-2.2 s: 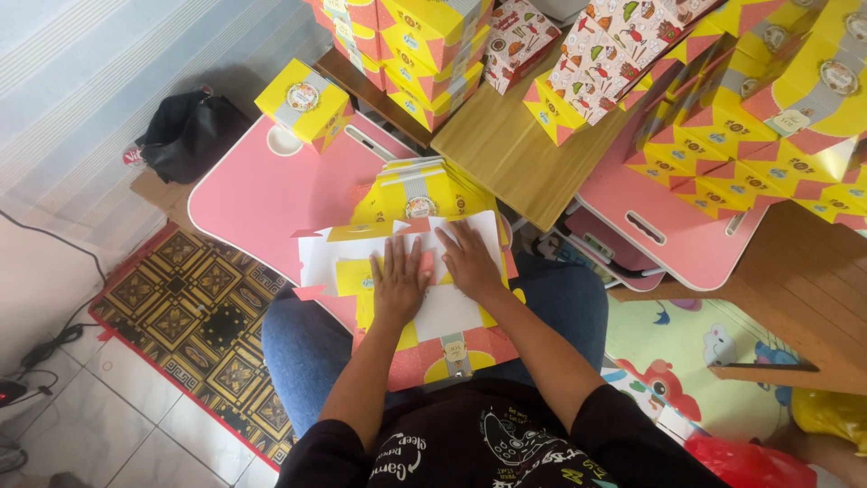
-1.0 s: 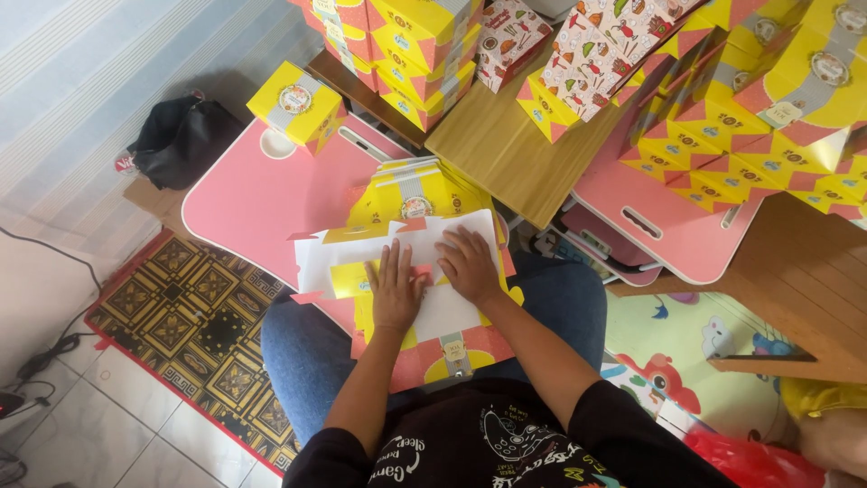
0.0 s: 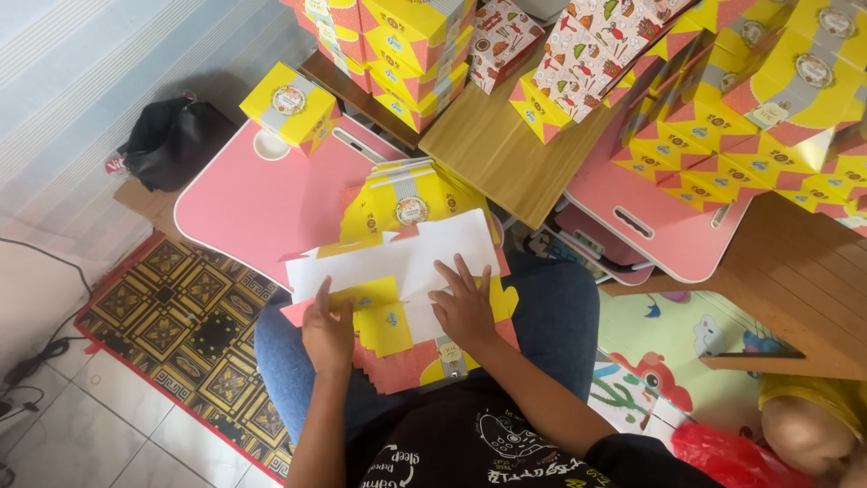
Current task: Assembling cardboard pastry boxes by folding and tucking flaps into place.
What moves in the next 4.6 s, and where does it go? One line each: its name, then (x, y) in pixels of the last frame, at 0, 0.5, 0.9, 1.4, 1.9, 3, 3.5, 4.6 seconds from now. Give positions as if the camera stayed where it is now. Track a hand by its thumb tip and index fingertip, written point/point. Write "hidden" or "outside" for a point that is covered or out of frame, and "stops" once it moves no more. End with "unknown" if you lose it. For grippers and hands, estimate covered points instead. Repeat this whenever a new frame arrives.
yellow and pink cardboard pastry box: (396, 275) (418, 257) (420, 252) (419, 244) (426, 243) (432, 293) (433, 292) (435, 299)
left hand: (349, 300)/(326, 280) (382, 285)/(366, 250) (388, 279)/(360, 244) (392, 277)/(388, 240) (406, 277)/(404, 245) (419, 314)/(390, 264) (421, 316)/(405, 263) (432, 322)/(423, 264)
right hand: (434, 299)/(431, 295) (431, 279)/(436, 280) (429, 271)/(435, 273) (432, 278)/(427, 278) (430, 275)/(434, 274) (500, 240)/(504, 208) (497, 239)/(479, 231) (457, 309)/(461, 298)

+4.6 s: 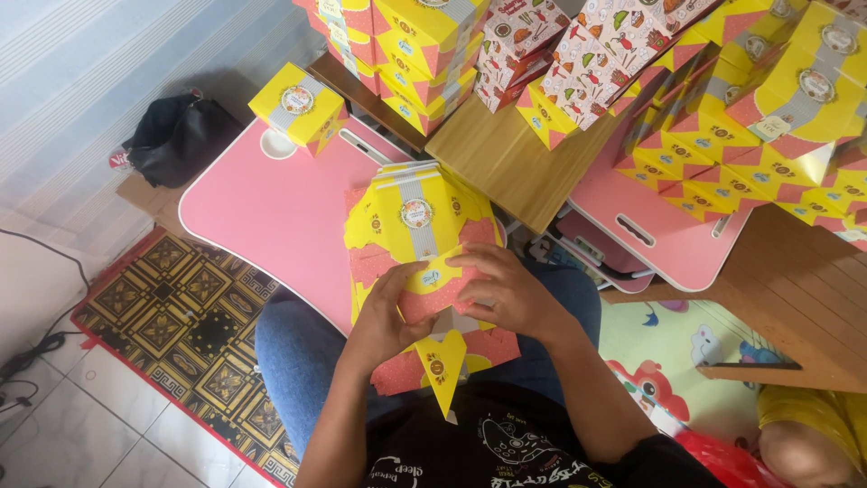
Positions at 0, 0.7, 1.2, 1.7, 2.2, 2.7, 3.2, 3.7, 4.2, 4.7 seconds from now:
yellow and pink cardboard pastry box: (436, 301) (442, 306) (441, 299) (437, 284) (441, 280) (443, 242) (437, 245) (458, 258) (446, 258) (416, 249)
left hand: (433, 324)/(425, 266) (447, 329)/(439, 267) (442, 310)/(410, 260) (410, 293)/(376, 267) (444, 308)/(389, 309) (375, 325)/(378, 266) (419, 293)/(367, 255) (439, 300)/(386, 256) (422, 299)/(375, 266) (398, 265)/(364, 244)
right hand: (458, 312)/(462, 301) (451, 323)/(440, 274) (446, 299)/(442, 244) (486, 262)/(495, 227) (467, 286)/(442, 279) (440, 312)/(428, 312) (431, 315)/(422, 303) (454, 289)/(443, 303) (447, 293)/(440, 291) (439, 301)/(426, 297)

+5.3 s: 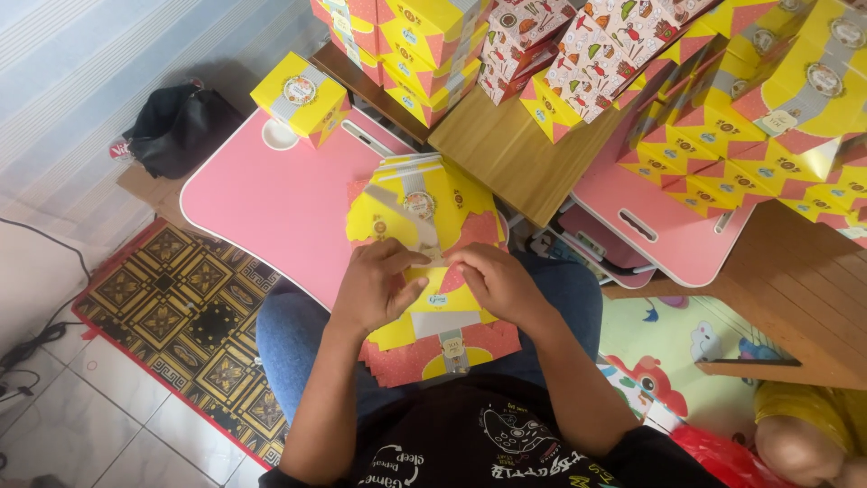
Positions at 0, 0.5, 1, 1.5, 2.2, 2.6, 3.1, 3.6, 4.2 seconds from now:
yellow and pink cardboard pastry box: (423, 268) (422, 271) (422, 270) (422, 269) (422, 273) (421, 273) (422, 269) (438, 222) (440, 247)
left hand: (419, 282)/(427, 268) (420, 286)/(426, 279) (424, 287)/(428, 279) (425, 282)/(430, 275) (428, 284)/(433, 254) (428, 283)/(426, 232) (433, 289)/(434, 233) (445, 304)/(377, 283) (447, 297)/(378, 265)
right hand: (464, 263)/(447, 260) (460, 261)/(443, 256) (463, 259)/(446, 240) (452, 268)/(439, 254) (446, 276)/(434, 267) (448, 278)/(433, 269) (445, 289)/(430, 261) (440, 277)/(435, 269) (433, 281)/(437, 270)

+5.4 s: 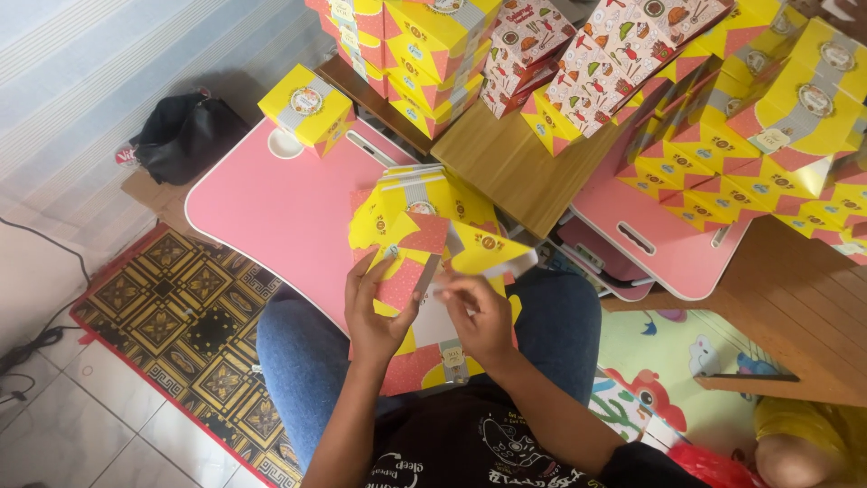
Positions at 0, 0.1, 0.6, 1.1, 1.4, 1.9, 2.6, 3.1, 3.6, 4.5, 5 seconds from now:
yellow and pink cardboard pastry box: (431, 260) (431, 260) (428, 280) (430, 279) (429, 279) (431, 279) (435, 280) (446, 285) (450, 293) (428, 272) (424, 265)
left hand: (420, 290)/(389, 257) (419, 291)/(388, 257) (429, 316)/(413, 279) (426, 313)/(406, 283) (428, 314)/(417, 292) (428, 313)/(418, 291) (433, 312)/(424, 292) (445, 316)/(436, 296) (444, 325)/(429, 281) (373, 274)/(386, 265) (396, 279)/(381, 265)
right hand: (443, 294)/(446, 286) (442, 307)/(444, 300) (470, 271)/(449, 265) (474, 275)/(449, 275) (472, 276)/(447, 273) (475, 277)/(453, 274) (472, 281)/(452, 280) (464, 294)/(448, 276) (464, 312)/(440, 244) (471, 285)/(478, 227) (457, 258)/(463, 228)

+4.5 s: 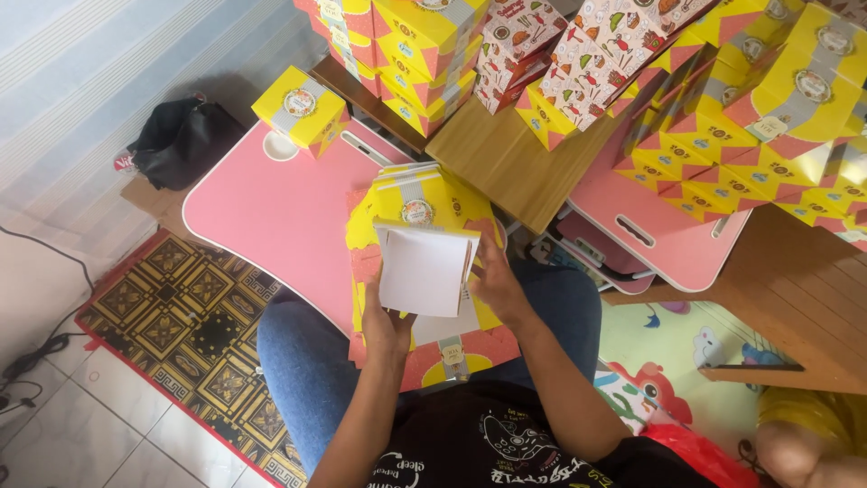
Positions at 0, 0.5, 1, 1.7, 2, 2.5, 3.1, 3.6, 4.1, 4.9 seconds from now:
left hand: (370, 274)/(384, 265) (395, 278)/(379, 264) (387, 261)/(367, 238) (382, 263)/(369, 240) (384, 262)/(369, 236) (381, 262)/(370, 244) (388, 277)/(389, 250) (390, 276)/(380, 253) (390, 279)/(382, 259) (391, 280)/(386, 261)
right hand: (468, 283)/(476, 224) (456, 256)/(461, 226) (450, 255)/(454, 233) (456, 251)/(461, 240) (459, 250)/(466, 240) (462, 249)/(467, 239) (466, 259)/(467, 253) (463, 257)/(469, 226) (462, 261)/(465, 242) (464, 271)/(463, 260)

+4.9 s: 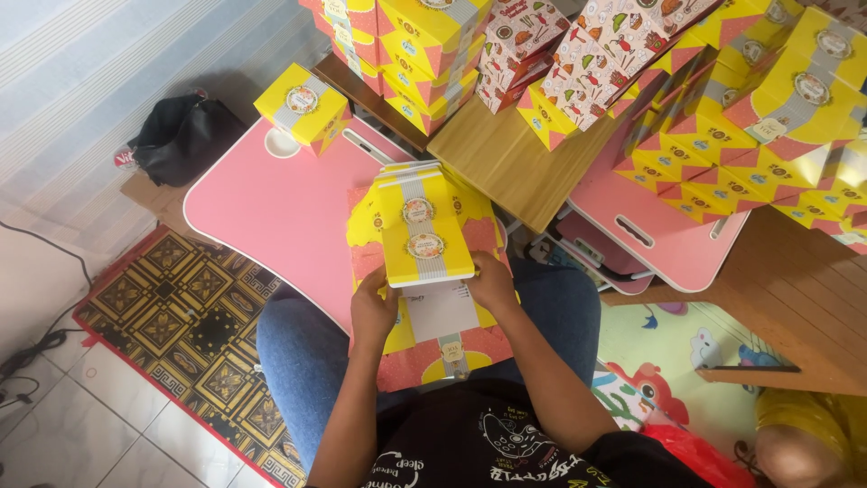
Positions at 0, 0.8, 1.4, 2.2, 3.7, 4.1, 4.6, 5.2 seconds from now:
left hand: (392, 280)/(387, 260) (392, 278)/(386, 261) (388, 277)/(388, 262) (398, 282)/(389, 251) (401, 296)/(397, 273) (406, 298)/(408, 279) (399, 291)/(407, 279) (415, 289)/(404, 282)
right hand: (465, 271)/(464, 260) (460, 267)/(465, 254) (463, 270)/(461, 255) (463, 269)/(459, 250) (454, 289)/(454, 269) (454, 290)/(450, 274) (452, 284)/(446, 272) (448, 284)/(446, 273)

